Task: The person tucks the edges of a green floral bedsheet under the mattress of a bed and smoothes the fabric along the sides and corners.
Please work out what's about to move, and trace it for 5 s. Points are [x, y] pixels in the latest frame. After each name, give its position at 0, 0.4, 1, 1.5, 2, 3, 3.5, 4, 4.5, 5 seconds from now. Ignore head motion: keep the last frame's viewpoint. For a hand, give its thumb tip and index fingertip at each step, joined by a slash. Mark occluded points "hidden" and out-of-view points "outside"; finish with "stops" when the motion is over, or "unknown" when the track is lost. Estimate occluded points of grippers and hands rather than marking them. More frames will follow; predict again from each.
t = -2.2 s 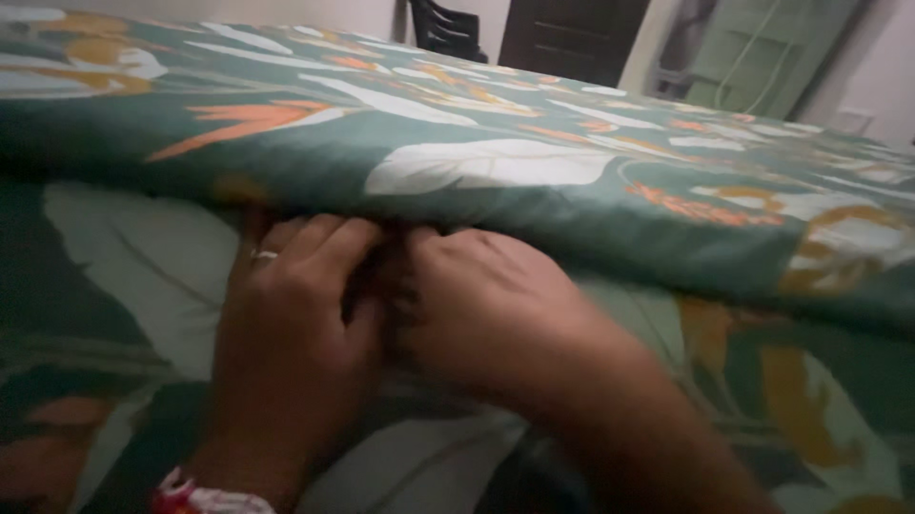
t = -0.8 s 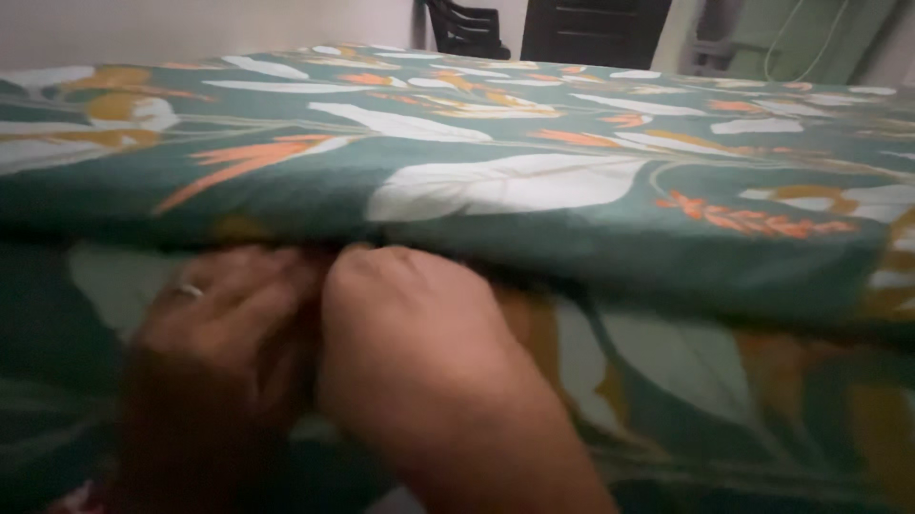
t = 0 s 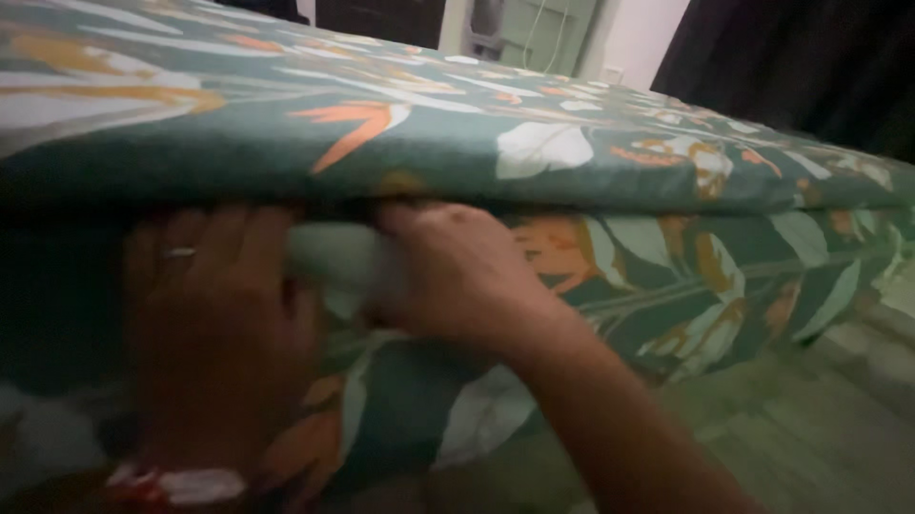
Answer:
green floral bedsheet: [472, 193] [373, 185] [301, 156] [273, 154] [106, 133] [174, 145] [16, 138] [53, 155] [27, 163] [64, 177]
left hand: [300, 278]/[288, 235] [316, 269]/[307, 235] [218, 236]/[182, 198] [98, 228]/[66, 199] [32, 230]/outside outside outside outside outside outside
right hand: [372, 323]/[388, 240] [330, 309]/[373, 232] [272, 258]/[288, 255] [179, 230]/[177, 240] [72, 243]/[119, 215] [74, 261]/[199, 211] outside outside outside outside

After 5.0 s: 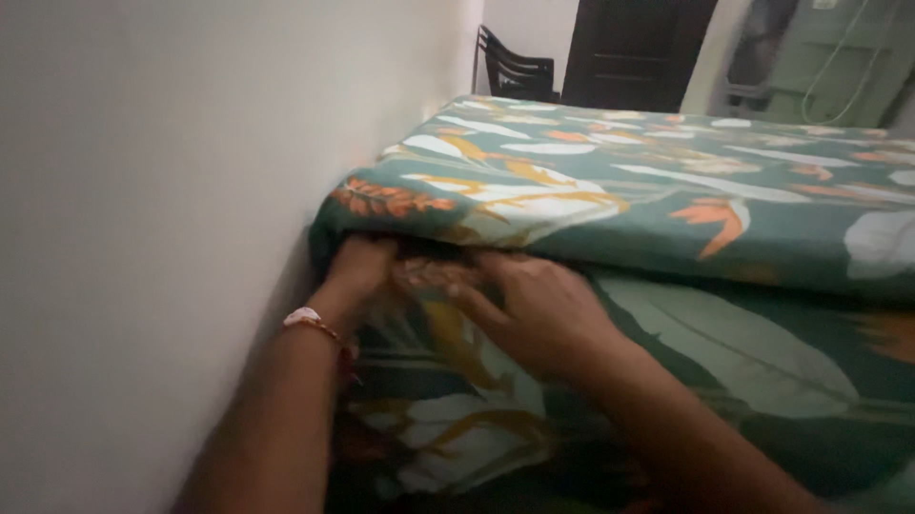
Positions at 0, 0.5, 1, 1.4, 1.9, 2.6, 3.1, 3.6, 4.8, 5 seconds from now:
green floral bedsheet: [629, 257] [611, 253] [578, 257] [602, 240] [619, 256] [656, 254] [656, 258] [675, 261] [655, 261] [673, 249]
sheet-covered mattress: [643, 186] [643, 186] [643, 186] [643, 186] [643, 186] [643, 186] [643, 186] [643, 186] [689, 174] [711, 161]
left hand: [393, 242]/[393, 252] [379, 240]/[400, 245] [359, 260]/[396, 263] [370, 358]/[398, 356] [364, 382]/[390, 376] [370, 352]/[394, 346] [351, 245]/[375, 237] [395, 190]/[404, 204] [465, 220]/[451, 226] [494, 224]/[479, 228]
right hand: [454, 292]/[478, 279] [373, 279]/[403, 262] [376, 378]/[362, 344] [400, 445]/[395, 435] [427, 392]/[421, 392] [542, 354]/[505, 363] [480, 406]/[462, 435] [441, 249]/[441, 236] [465, 121]/[403, 61] [455, 121]/[393, 79]

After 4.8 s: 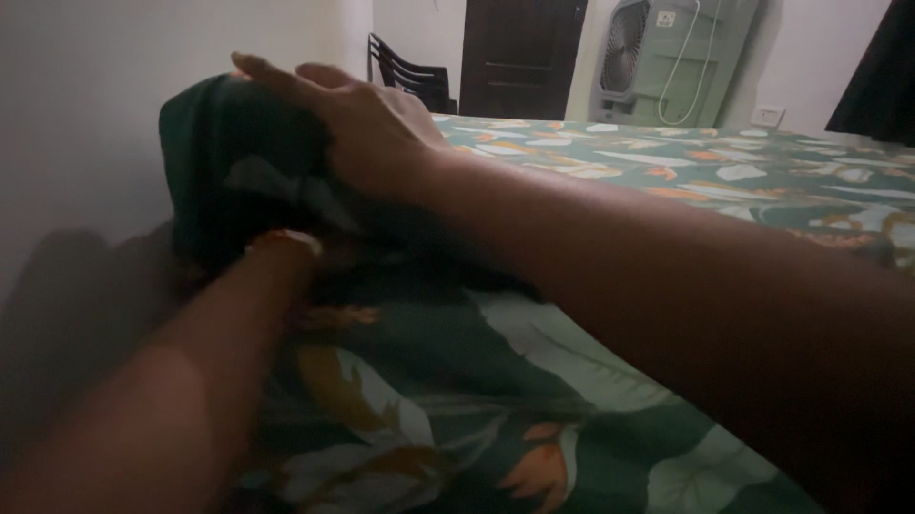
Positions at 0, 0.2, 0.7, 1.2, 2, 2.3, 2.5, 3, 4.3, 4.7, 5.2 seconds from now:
green floral bedsheet: [558, 271] [575, 257] [570, 241] [578, 243] [581, 226] [630, 222] [747, 238] stops
sheet-covered mattress: [586, 178] [607, 163] [601, 161] [610, 162] [600, 162] [652, 147] [775, 160] stops
left hand: [358, 240]/[344, 247] [392, 242]/[377, 247] [385, 257]/[372, 259] [352, 235]/[338, 235] [333, 281]/[321, 275] [315, 281]/[304, 288] [383, 218]/[350, 211] [591, 152]/[503, 32] [453, 50]/[461, 15] [530, 145]/[467, 37] [536, 138]/[452, 66]
right hand: [338, 130]/[243, 58] [325, 131]/[231, 81] [293, 161]/[225, 118] [318, 134]/[237, 83] [303, 193]/[242, 135] [360, 224]/[315, 170] [455, 203]/[453, 129] [621, 153]/[657, 54] [768, 102]/[657, 79] [665, 126]/[674, 72] [636, 141]/[658, 79]

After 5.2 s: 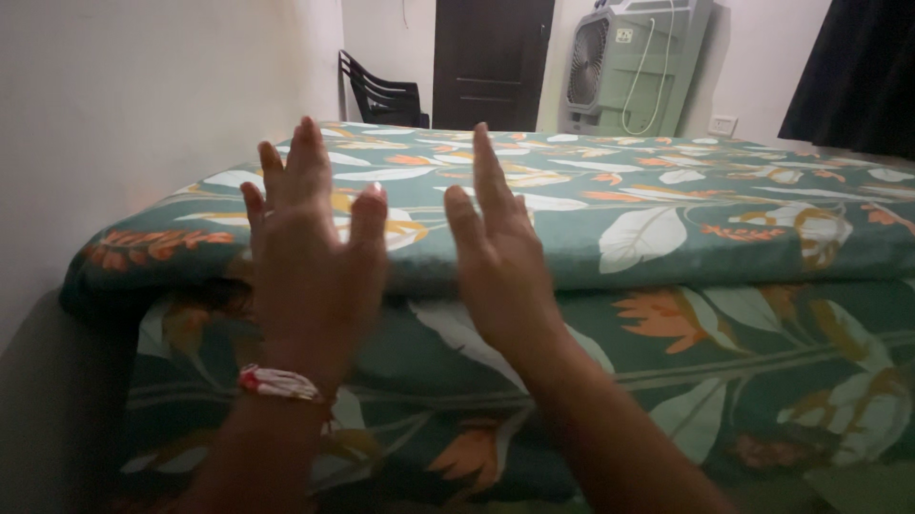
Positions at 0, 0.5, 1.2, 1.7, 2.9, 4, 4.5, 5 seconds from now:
green floral bedsheet: [572, 271] [572, 271] [510, 260] [461, 266] [388, 273] [410, 261] [415, 260] [454, 264]
sheet-covered mattress: [586, 200] [586, 200] [586, 200] [586, 200] [344, 204] [274, 201] [226, 204] [190, 243]
left hand: [374, 192]/[296, 128] [195, 142]/[244, 92] [131, 299]/[143, 249] [122, 264]/[91, 259] [107, 256]/[90, 216] [64, 246]/[122, 233] [11, 226]/[109, 220] [46, 225]/[99, 244]
right hand: [461, 192]/[491, 131] [521, 168]/[487, 141] [377, 255]/[373, 214] [113, 302]/[56, 239] [71, 232]/[62, 233] [94, 256]/[73, 246] [108, 294]/[91, 285] [160, 262]/[134, 229]

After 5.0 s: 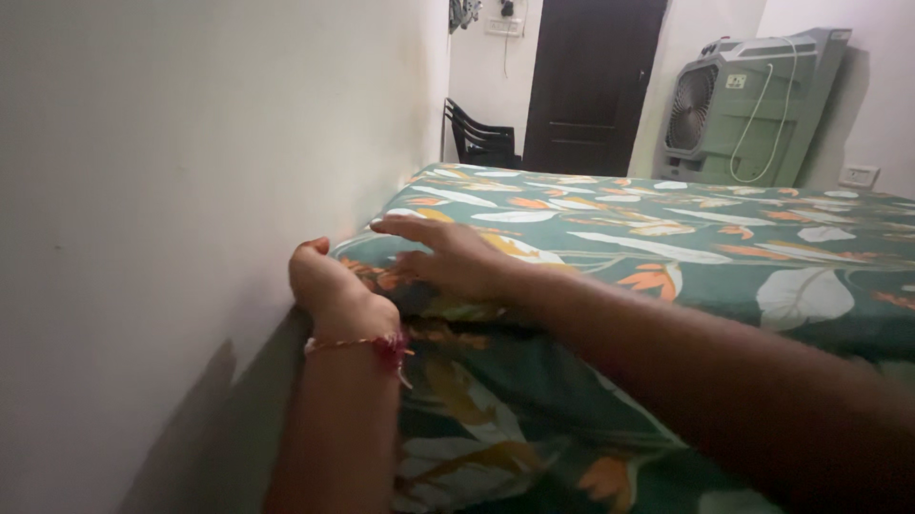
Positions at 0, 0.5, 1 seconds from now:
green floral bedsheet: [643, 293] [645, 306] [619, 328]
left hand: [333, 234]/[349, 251] [331, 256]/[343, 263] [340, 287]/[359, 288]
right hand: [401, 269]/[377, 242] [403, 294]/[382, 261] [448, 393]/[436, 349]

